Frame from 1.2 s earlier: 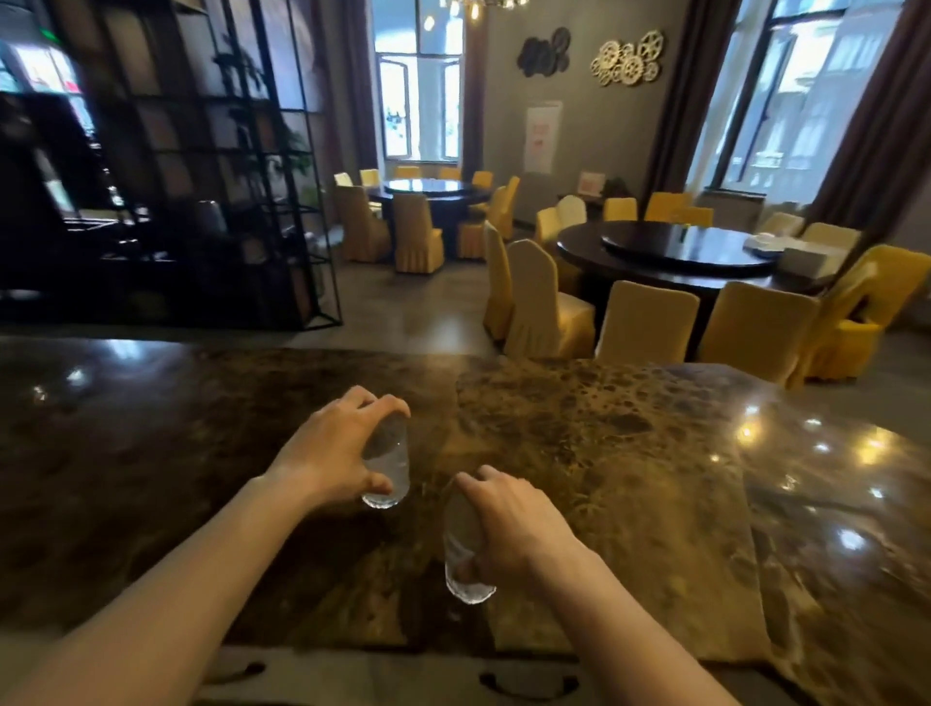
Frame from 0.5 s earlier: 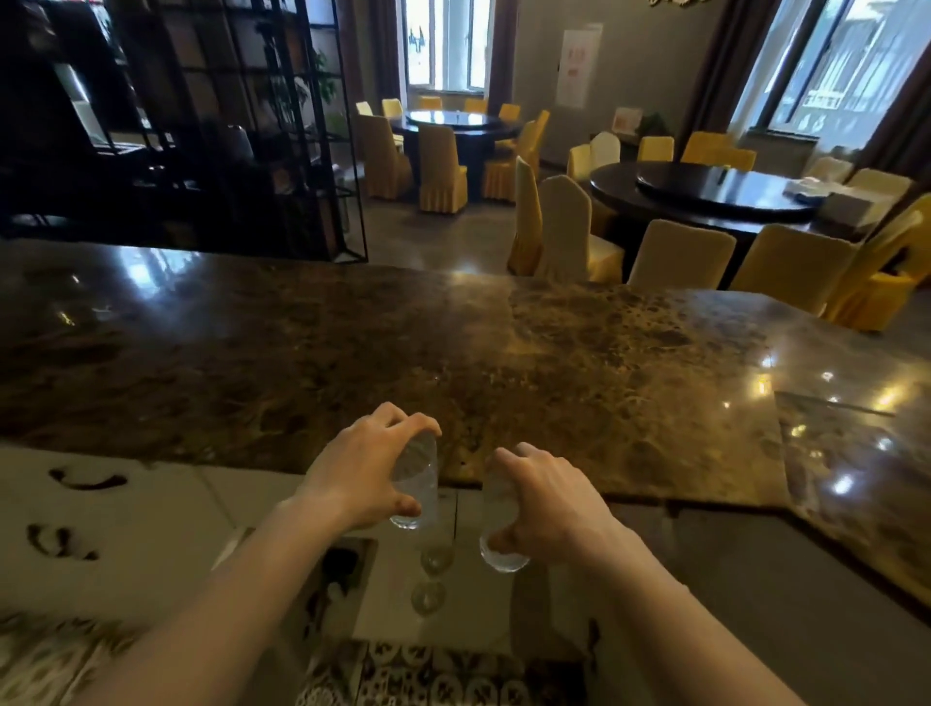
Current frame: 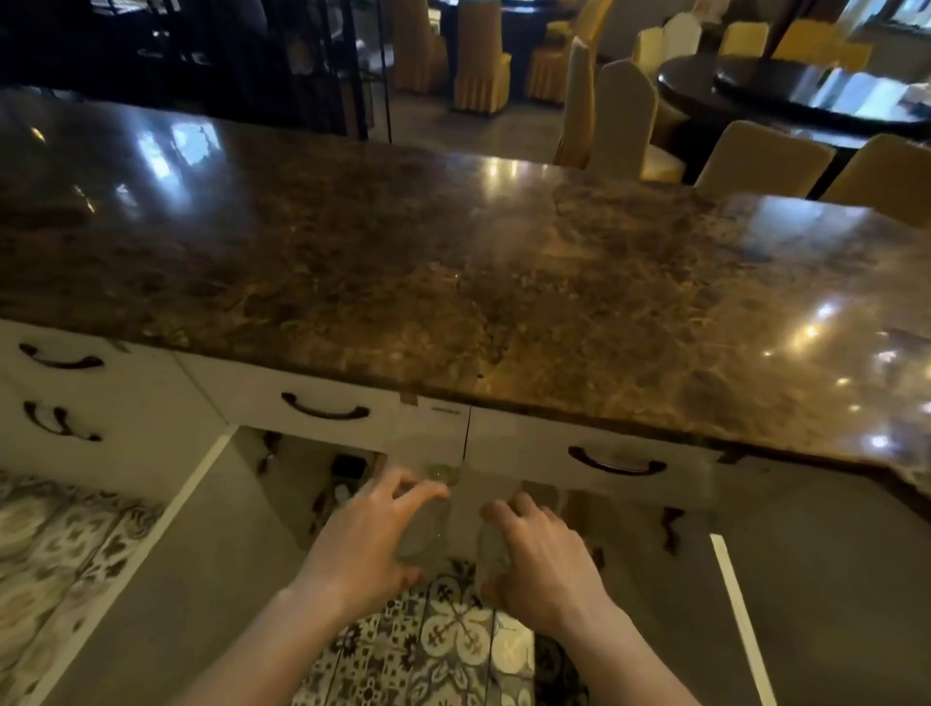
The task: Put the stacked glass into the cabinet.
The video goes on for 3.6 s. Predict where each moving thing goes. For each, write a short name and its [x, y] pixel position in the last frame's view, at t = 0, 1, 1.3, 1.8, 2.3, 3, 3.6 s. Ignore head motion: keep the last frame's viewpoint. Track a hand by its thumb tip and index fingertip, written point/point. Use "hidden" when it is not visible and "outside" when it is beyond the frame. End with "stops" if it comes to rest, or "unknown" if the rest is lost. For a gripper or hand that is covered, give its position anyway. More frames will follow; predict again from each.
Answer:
clear drinking glass: [422, 528] [468, 540] [473, 523] [476, 521] [476, 521] [470, 522] [466, 530]
clear drinking glass: [495, 550] [487, 506] [475, 489] stops
left hand: [434, 575]/[454, 487] [468, 555]/[472, 519] [475, 540]/[479, 506] [478, 537]/[481, 501] [478, 537]/[482, 502] [477, 534]/[474, 498] [450, 541]/[442, 513]
right hand: [485, 577]/[482, 502] [483, 514]/[492, 479] [474, 497]/[479, 467] [464, 492]/[469, 459] [464, 490]/[464, 459] [491, 482]/[488, 474] [489, 535]/[501, 517]

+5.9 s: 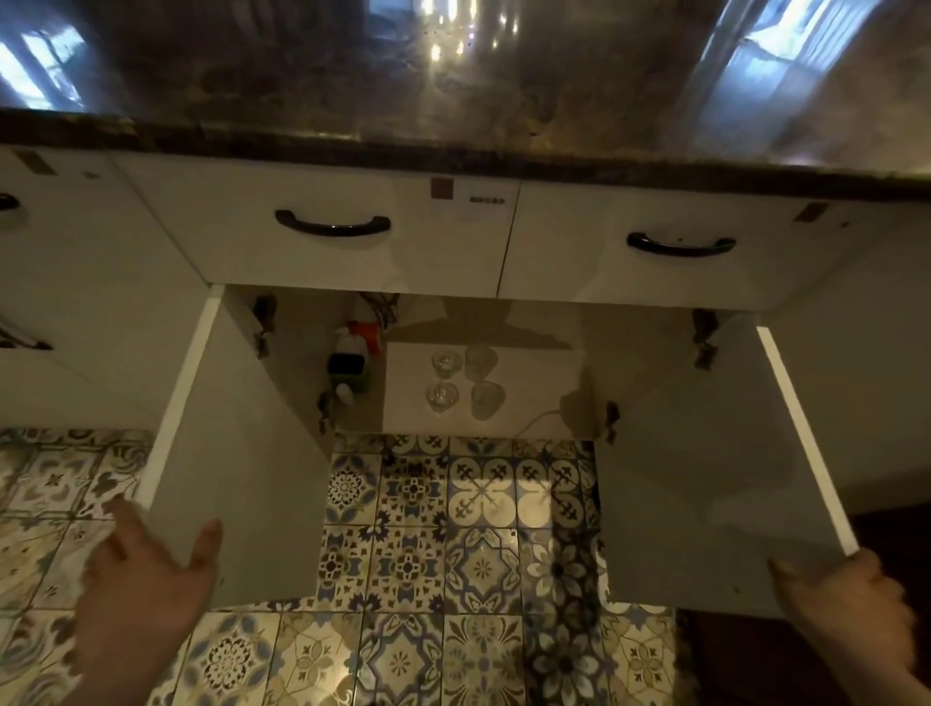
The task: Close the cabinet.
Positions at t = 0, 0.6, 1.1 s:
white cabinet door: [240, 459] [302, 430] [383, 370]
white cabinet door: [708, 469] [652, 438] [591, 378]
left hand: [219, 529]/[119, 512] [363, 478]/[270, 469] [433, 345]/[424, 328]
right hand: [756, 572]/[852, 582] [601, 495]/[656, 486] [544, 367]/[556, 354]

